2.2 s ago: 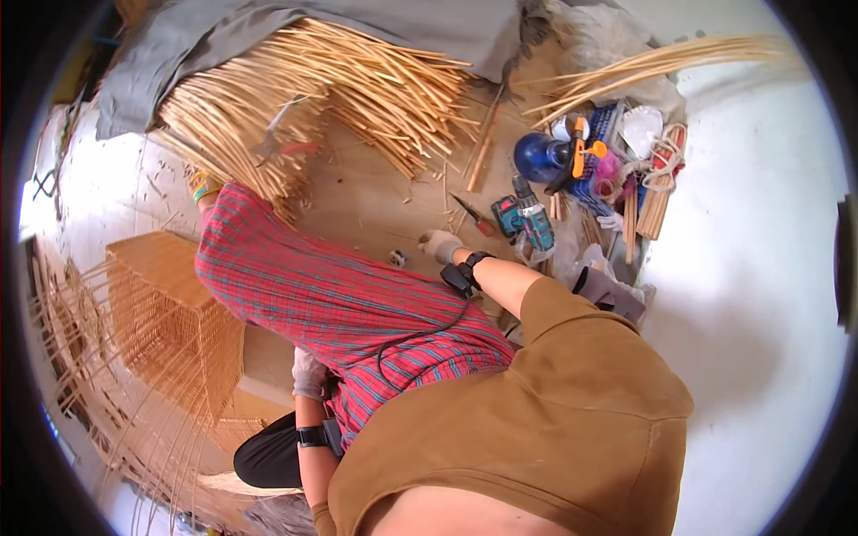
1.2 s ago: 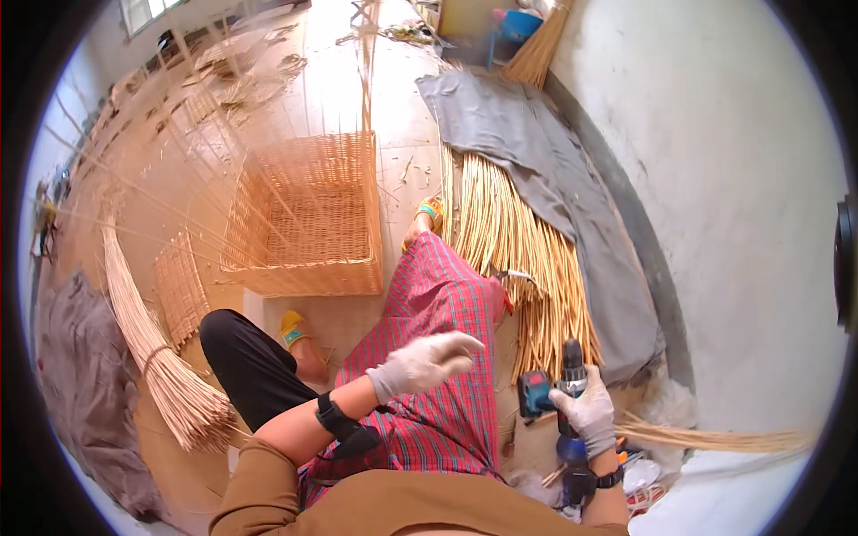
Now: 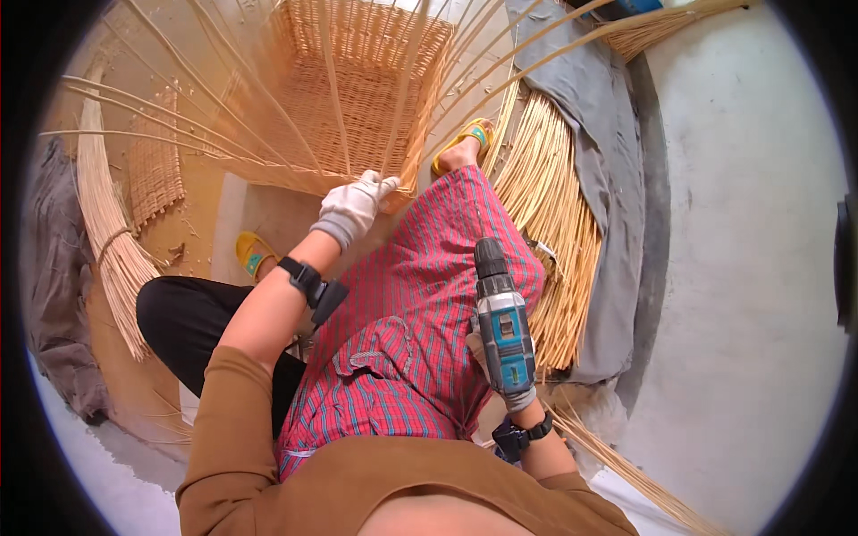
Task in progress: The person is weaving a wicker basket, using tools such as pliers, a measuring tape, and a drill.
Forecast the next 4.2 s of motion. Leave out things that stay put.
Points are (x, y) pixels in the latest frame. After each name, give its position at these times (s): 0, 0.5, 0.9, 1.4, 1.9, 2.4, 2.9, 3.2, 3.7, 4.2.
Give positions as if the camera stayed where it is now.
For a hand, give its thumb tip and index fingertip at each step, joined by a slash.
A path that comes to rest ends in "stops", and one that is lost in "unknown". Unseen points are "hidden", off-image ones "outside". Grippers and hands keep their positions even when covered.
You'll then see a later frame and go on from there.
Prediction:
teal and black cordless drill: (503, 328) (465, 302) (467, 286) (468, 279) (460, 272) (460, 274) (453, 270) (434, 261) (519, 295) (578, 265)
unfinished rectangular wicker basket: (342, 96) (329, 149) (334, 158) (340, 161) (338, 160) (342, 161) (338, 162) (338, 151) (324, 122) (364, 87)
left hand: (378, 194)/(390, 175) (375, 239)/(360, 238) (387, 249)/(372, 244) (387, 250)/(375, 248) (385, 247)/(376, 253) (389, 248)/(382, 252) (387, 245)/(380, 250) (383, 239)/(376, 244) (399, 221)/(398, 227) (373, 191)/(373, 187)
right hand: (494, 323)/(480, 315) (440, 342)/(446, 312) (446, 320)/(446, 288) (450, 316)/(451, 288) (453, 305)/(451, 279) (454, 311)/(449, 283) (449, 306)/(445, 278) (435, 302)/(434, 267) (544, 325)/(531, 326) (586, 307)/(562, 331)

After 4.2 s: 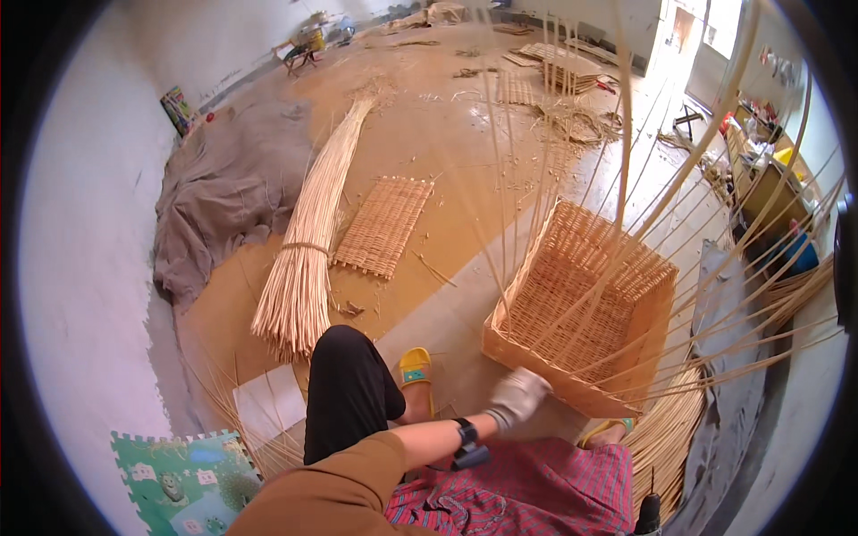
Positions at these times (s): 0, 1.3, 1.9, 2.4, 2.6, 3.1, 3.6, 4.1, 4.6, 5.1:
teal and black cordless drill: (649, 516) (571, 525) (560, 508) (567, 483) (569, 478) (572, 478) (570, 476) (568, 477) (568, 472) (621, 522)
unfinished rectangular wicker basket: (579, 308) (566, 332) (565, 340) (567, 342) (565, 346) (565, 347) (565, 348) (567, 357) (566, 354) (569, 343)
left hand: (540, 392)/(541, 388) (546, 418)/(521, 409) (535, 422)/(515, 409) (538, 428)/(520, 402) (537, 430)/(518, 404) (538, 432)/(519, 404) (539, 433)/(520, 403) (542, 437)/(522, 406) (540, 435)/(520, 402) (525, 396)/(530, 402)
right hand: outside (557, 467)/(561, 460) (538, 507)/(541, 490) (545, 501)/(561, 486) (542, 501)/(561, 481) (547, 500)/(563, 478) (548, 497)/(562, 475) (548, 496)/(559, 475) (550, 489)/(559, 469) outside/(586, 529)

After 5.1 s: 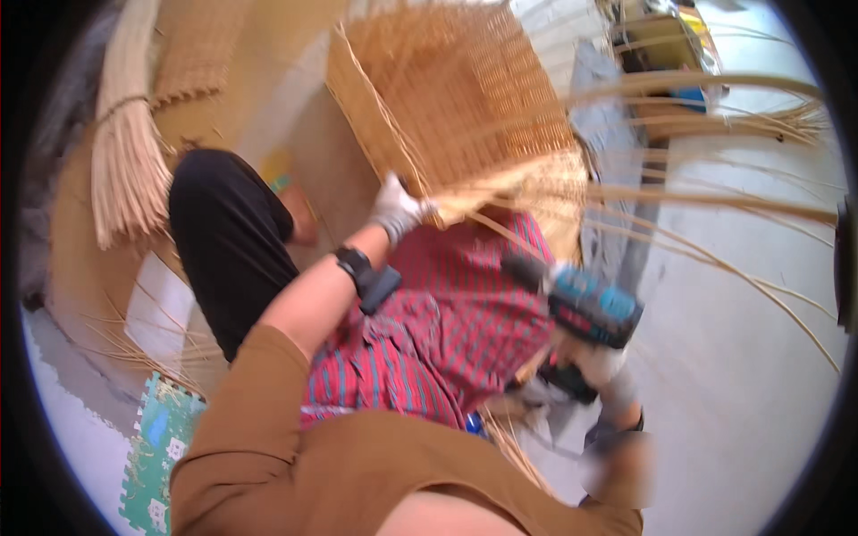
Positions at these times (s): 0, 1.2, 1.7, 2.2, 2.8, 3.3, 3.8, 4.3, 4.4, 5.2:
teal and black cordless drill: (583, 300) (555, 316) (546, 318) (519, 296) (528, 226) (531, 225) (534, 215) (532, 217) (532, 217) (595, 273)
unfinished rectangular wicker basket: (453, 110) (452, 70) (463, 76) (474, 97) (475, 103) (476, 108) (480, 114) (478, 118) (478, 119) (474, 101)
left hand: (416, 172)/(418, 178) (347, 107)/(331, 99) (390, 157)/(372, 132) (419, 175)/(408, 170) (453, 181)/(427, 174) (457, 185)/(431, 175) (460, 188)/(433, 178) (462, 191)/(434, 180) (462, 191)/(434, 180) (438, 160)/(417, 152)
right hand: (551, 332)/(550, 310) (494, 294)/(491, 276) (478, 273)/(477, 245) (500, 326)/(506, 292) (508, 246)/(515, 246) (510, 249)/(514, 247) (517, 237)/(526, 243) (518, 244)/(520, 226) (518, 243)/(519, 223) (569, 301)/(566, 273)

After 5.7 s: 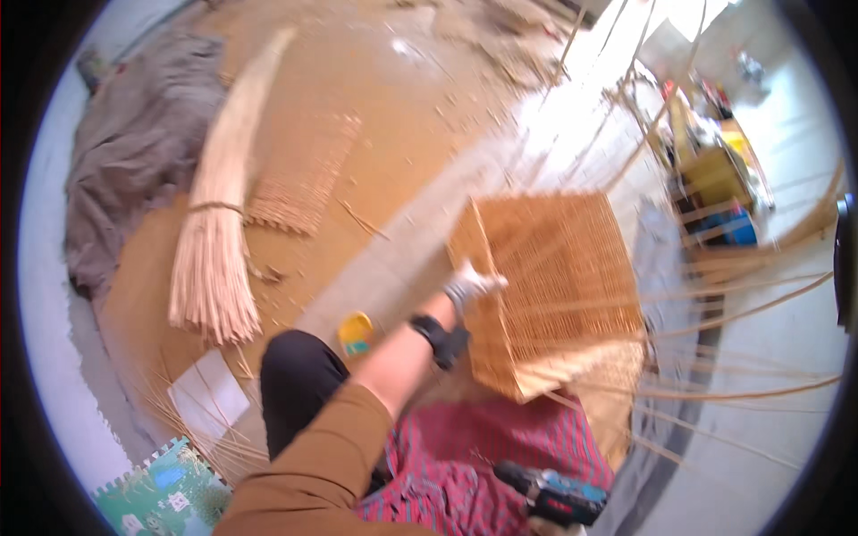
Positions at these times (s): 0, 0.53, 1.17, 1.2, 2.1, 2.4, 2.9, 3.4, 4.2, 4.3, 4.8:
teal and black cordless drill: (556, 496) (492, 488) (540, 512) (539, 513) (549, 474) (539, 456) (536, 448) stops
unfinished rectangular wicker basket: (550, 288) (507, 274) (494, 264) (494, 264) (504, 302) (504, 305) (502, 305) (505, 307) (508, 317) (510, 321) (511, 328)
left hand: (510, 283)/(464, 255) (461, 300)/(444, 294) (459, 330)/(450, 322) (436, 320)/(431, 315) (460, 380)/(460, 386) (475, 392)/(459, 381) (480, 397)/(462, 383) (481, 398)/(463, 386) (485, 404)/(465, 391) stops
right hand: (524, 512)/(527, 488) (515, 455)/(515, 426) (521, 468)/(521, 440) (520, 469)/(521, 441) (522, 502)/(533, 477) (514, 481)/(527, 460) (513, 471)/(521, 463) (517, 474)/(525, 448) stops

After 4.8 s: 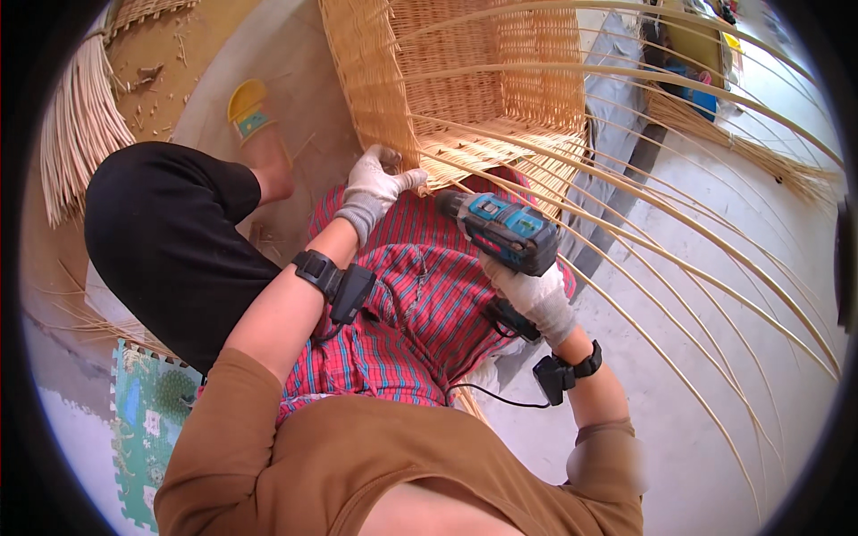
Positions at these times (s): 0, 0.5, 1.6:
teal and black cordless drill: (505, 230) (497, 221) (545, 343)
unfinished rectangular wicker basket: (453, 80) (452, 64) (480, 8)
left hand: (425, 176)/(396, 159) (426, 166)/(392, 149) (332, 31)/(357, 30)
right hand: (482, 263)/(486, 229) (483, 262)/(489, 224) (514, 349)/(542, 330)

